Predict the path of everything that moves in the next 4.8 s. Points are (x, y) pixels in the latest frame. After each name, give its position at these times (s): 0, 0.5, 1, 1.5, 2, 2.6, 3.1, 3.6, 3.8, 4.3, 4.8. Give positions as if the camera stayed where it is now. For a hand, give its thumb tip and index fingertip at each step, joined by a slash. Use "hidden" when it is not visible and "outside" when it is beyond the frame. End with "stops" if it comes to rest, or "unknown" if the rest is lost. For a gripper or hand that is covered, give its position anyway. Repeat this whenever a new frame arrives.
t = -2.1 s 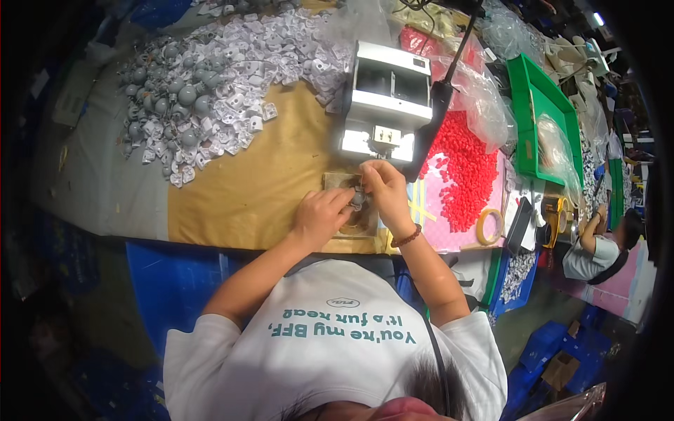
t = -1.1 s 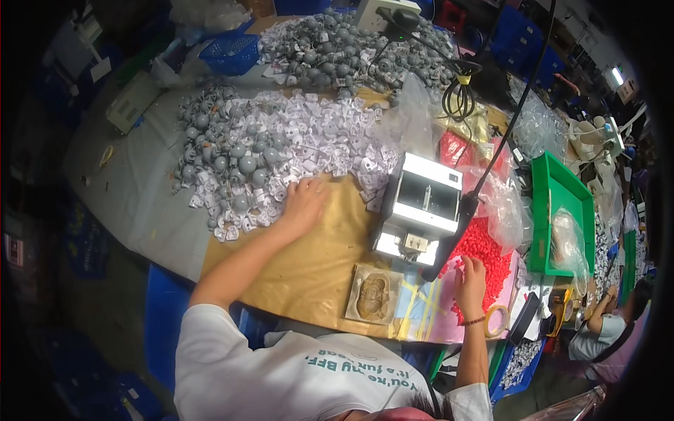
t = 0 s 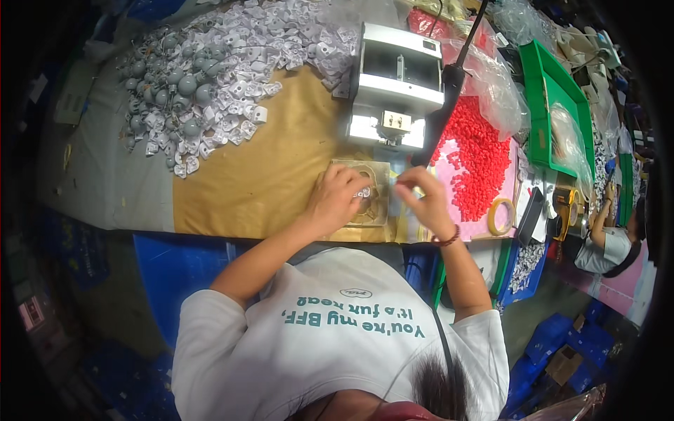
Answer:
grey ball with wire: hidden hidden (179, 34) (346, 132) (341, 218) (341, 195) (402, 201) (388, 176) (380, 181) (364, 178) (363, 178)
left hand: (357, 201)/(370, 183) (230, 101)/(227, 83) (188, 35)/(185, 23) (329, 125)/(349, 92) (335, 232)/(347, 223) (337, 209)/(347, 193) (344, 208)/(360, 189) (346, 207)/(359, 192) (347, 207)/(359, 192) (350, 203)/(356, 188) (358, 195)/(363, 176)
right hand: (396, 189)/(400, 182) (366, 200)/(362, 191) (396, 181)/(398, 165) (372, 142)/(381, 101) (373, 202)/(363, 192) (370, 210)/(362, 196) (396, 209)/(398, 195) (387, 184)/(383, 165) (381, 189)/(377, 175) (360, 188)/(373, 173) (438, 118)/(448, 109)

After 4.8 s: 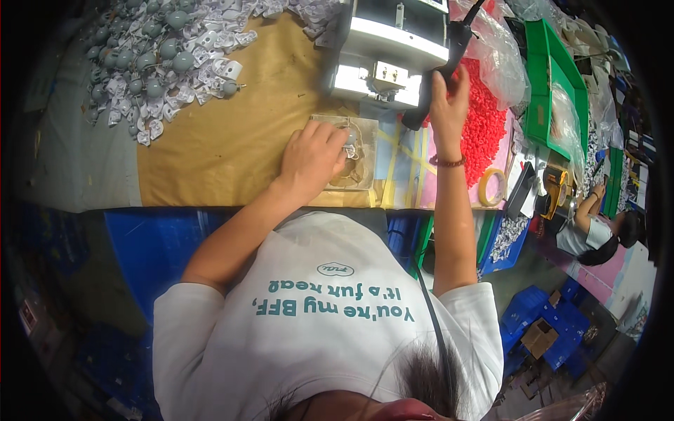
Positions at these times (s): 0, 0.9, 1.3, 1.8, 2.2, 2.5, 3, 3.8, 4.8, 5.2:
black electric screwdriver: (438, 77) (454, 32) (435, 104) (427, 165) (429, 141) (458, 95) (438, 75) stops
grey ball with wire: (348, 137) (348, 138) (347, 139) (347, 137) (347, 136) (348, 136) (351, 144) outside hidden hidden
white plastic base: (349, 151) (347, 150) (347, 149) (346, 148) (345, 146) (342, 151) (349, 155) outside hidden hidden
white plastic base: hidden hidden hidden hidden hidden hidden hidden hidden (246, 37) (276, 72)
left hand: (341, 156)/(347, 135) (343, 154)/(346, 134) (342, 154)/(344, 136) (339, 156)/(342, 138) (340, 155)/(343, 135) (342, 154)/(342, 132) (340, 161)/(343, 143) outside (241, 51)/(241, 38) (278, 90)/(274, 72)
right hand: (437, 76)/(448, 68) (404, 29)/(427, 4) (365, 114)/(396, 70) (347, 155)/(358, 135) (360, 139)/(369, 120) (447, 87)/(451, 79) (353, 128)/(351, 123) (426, 117)/(416, 115) (439, 124)/(441, 122) (451, 123)/(452, 118)

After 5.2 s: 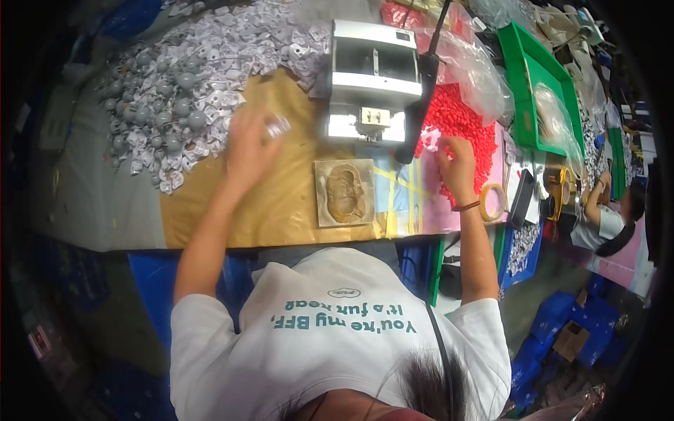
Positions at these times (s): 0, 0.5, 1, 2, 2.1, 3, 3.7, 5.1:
grey ball with wire: (237, 143) (237, 143) (233, 122) (319, 186) (321, 187) (330, 203) (391, 190) (345, 177)
white plastic base: (277, 127) (339, 188) (340, 189) (340, 189) (340, 189) (341, 185) (343, 187) (349, 188)
left hand: (281, 142)/(275, 126) (334, 197)/(335, 166) (228, 134)/(226, 119) (328, 198)/(316, 165) (330, 201)/(318, 168) (335, 210)/(331, 190) (329, 206)/(344, 190) (342, 195)/(345, 175)
right hand: (441, 148)/(440, 144) (351, 197)/(349, 190) (353, 193)/(350, 180) (354, 190)/(345, 179) (355, 191)/(346, 181) (357, 208)/(348, 194) (394, 197)/(387, 180) (410, 126)/(430, 108)

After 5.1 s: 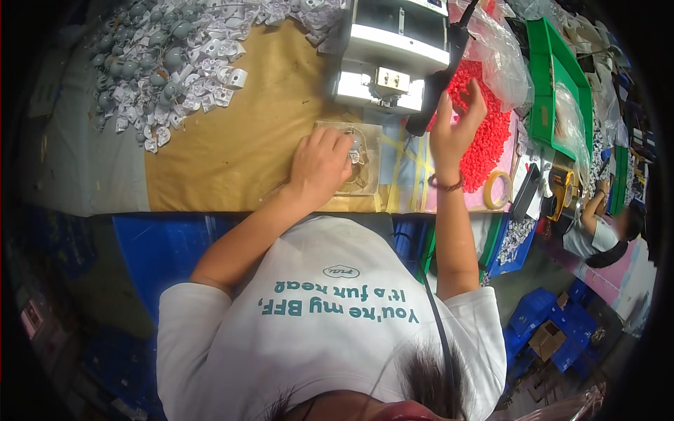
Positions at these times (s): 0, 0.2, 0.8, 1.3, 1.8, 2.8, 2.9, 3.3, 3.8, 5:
black electric screwdriver: (439, 79) (443, 81) (461, 39) (440, 109) (438, 169) (443, 72) stops
grey ball with wire: (351, 142) (352, 141) (352, 142) hidden hidden (355, 150) (352, 151) (356, 149) (261, 9) hidden
white plastic base: (354, 155) (355, 156) (355, 156) (354, 155) (353, 157) (349, 160) (348, 161) (350, 160) outside hidden
left hand: (345, 161)/(351, 140) (346, 161)/(352, 141) (347, 162)/(352, 141) (346, 162)/(351, 142) (345, 161)/(350, 148) (347, 165)/(348, 147) (346, 165)/(348, 146) (347, 164)/(349, 145) outside (313, 160)/(311, 137)
right hand: (431, 96)/(454, 81) (435, 79)/(439, 73) (409, 34)/(430, 17) (365, 121)/(394, 79) (362, 155)/(365, 143) (408, 128)/(419, 111) (361, 141)/(363, 132) (371, 111)/(359, 111) (437, 126)/(429, 120) (451, 132)/(449, 126)

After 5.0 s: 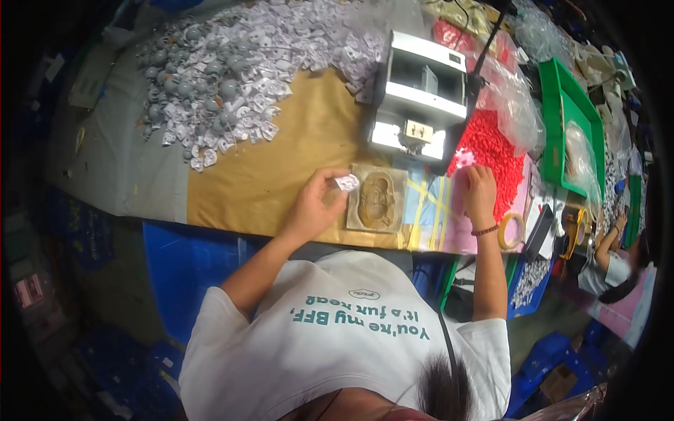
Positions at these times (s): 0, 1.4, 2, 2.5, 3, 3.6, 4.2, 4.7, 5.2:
grey ball with wire: hidden (228, 32) (277, 80) (327, 152) (351, 216) (355, 218) (358, 205) (393, 198) (429, 192)
white plastic base: (347, 183) (375, 194) (374, 197) (374, 197) (374, 197) (375, 192) (373, 191) (373, 192) (377, 194)
left hand: (346, 197)/(346, 177) (235, 41)/(228, 21) (285, 86)/(281, 67) (328, 170)/(323, 135) (342, 235)/(352, 230) (354, 271)/(358, 238) (352, 218)/(363, 208) (356, 219)/(364, 215) (362, 211)/(378, 194)
right hand: (468, 176)/(466, 171) (384, 205)/(382, 196) (393, 177)/(394, 167) (359, 186)/(356, 156) (391, 209)/(384, 198) (386, 208)/(379, 198) (383, 214)/(380, 204) (381, 213)/(381, 205) (430, 206)/(428, 184)

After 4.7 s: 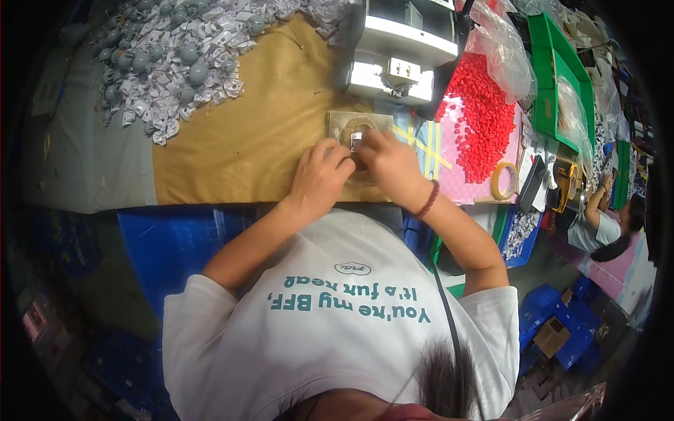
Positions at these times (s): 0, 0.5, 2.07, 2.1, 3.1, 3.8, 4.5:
black electric screwdriver: (448, 66) (448, 66) (448, 66) (447, 66) (453, 64) (446, 155) (479, 92)
grey ball with wire: (380, 147) (420, 139) (364, 132) stops
left hand: (339, 174)/(348, 168) (345, 163)/(361, 143) (358, 156)/(364, 132) (359, 156)/(364, 132) (360, 151)/(363, 132) (358, 153)/(361, 135) (359, 151)/(356, 133)
right hand: (367, 164)/(367, 156) (422, 154)/(418, 130) (454, 66)/(472, 56) (450, 65)/(464, 55) (395, 70)/(413, 41) (380, 137)/(382, 125) (454, 84)/(461, 80)

